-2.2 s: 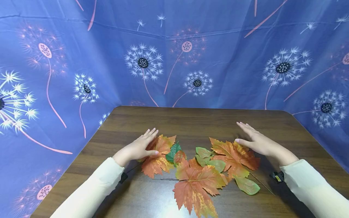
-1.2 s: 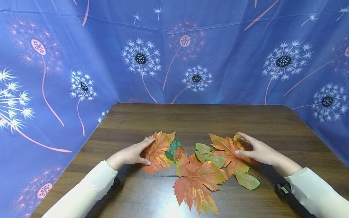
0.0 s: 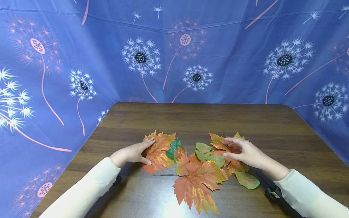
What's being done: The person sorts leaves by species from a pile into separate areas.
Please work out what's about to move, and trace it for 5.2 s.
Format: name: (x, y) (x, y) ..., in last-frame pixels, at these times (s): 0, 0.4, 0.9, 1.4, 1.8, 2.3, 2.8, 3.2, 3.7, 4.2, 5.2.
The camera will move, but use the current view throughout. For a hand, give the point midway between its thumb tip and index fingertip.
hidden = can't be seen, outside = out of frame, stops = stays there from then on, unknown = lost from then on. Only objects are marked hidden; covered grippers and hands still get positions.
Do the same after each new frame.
small green and russet leaf: (216, 160) (216, 160) (216, 160) (216, 161) (215, 162) (216, 157) (221, 151) (224, 148) (228, 146) (230, 136) (236, 121)
large orange maple leaf: (197, 180) (197, 180) (197, 180) (197, 180) (197, 180) (199, 176) (200, 172) (202, 171) (198, 182) stops
right hand: (228, 148) (226, 157) (225, 163) (224, 164) (225, 163) (227, 156) (229, 152) (233, 149) (236, 144) (238, 133) (246, 119)

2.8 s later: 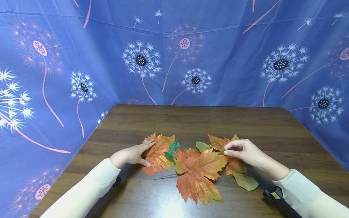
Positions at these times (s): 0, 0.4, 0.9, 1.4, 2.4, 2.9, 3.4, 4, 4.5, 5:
small green and russet leaf: (220, 153) (223, 150) (227, 147) (229, 137) (234, 122) (239, 114) (241, 114) (243, 114) (246, 117) (247, 119)
large orange maple leaf: (199, 173) (201, 173) (197, 184) stops
right hand: (228, 153) (232, 150) (234, 145) (236, 134) (244, 121) (249, 114) (249, 113) (253, 115) (257, 119) (261, 121)

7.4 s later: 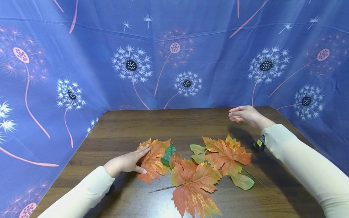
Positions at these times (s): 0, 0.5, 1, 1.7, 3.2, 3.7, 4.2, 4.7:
small orange leaf with green underside: (197, 149) (197, 149) (197, 149) (197, 149) (198, 147) (198, 147) (198, 145) (199, 140)
right hand: (233, 113) (230, 114) (223, 117) (210, 132) (211, 147) (212, 148) (209, 143) (209, 138)

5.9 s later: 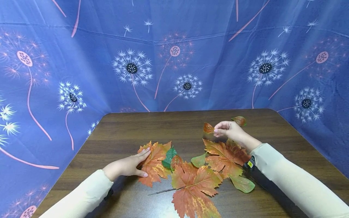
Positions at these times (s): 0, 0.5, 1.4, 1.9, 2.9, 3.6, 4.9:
small orange leaf with green underside: (208, 128) (212, 128) (218, 127) (220, 125) (222, 120) (230, 120) (230, 122)
right hand: (219, 131) (222, 128) (226, 128) (229, 126) (231, 123) (237, 125) (245, 121)

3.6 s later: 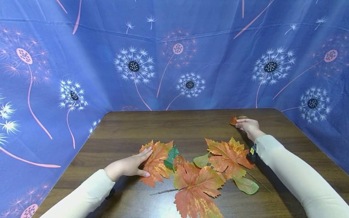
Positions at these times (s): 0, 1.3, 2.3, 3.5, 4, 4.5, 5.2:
right hand: (240, 125) (248, 121) (240, 121) (225, 123) (219, 127) (213, 136) (208, 147)

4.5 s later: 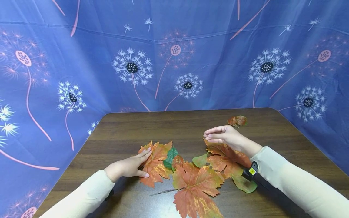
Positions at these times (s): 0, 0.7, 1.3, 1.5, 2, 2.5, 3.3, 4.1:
right hand: (211, 136) (206, 147) (204, 151) (204, 153) (203, 153) (202, 149) (206, 158) (207, 158)

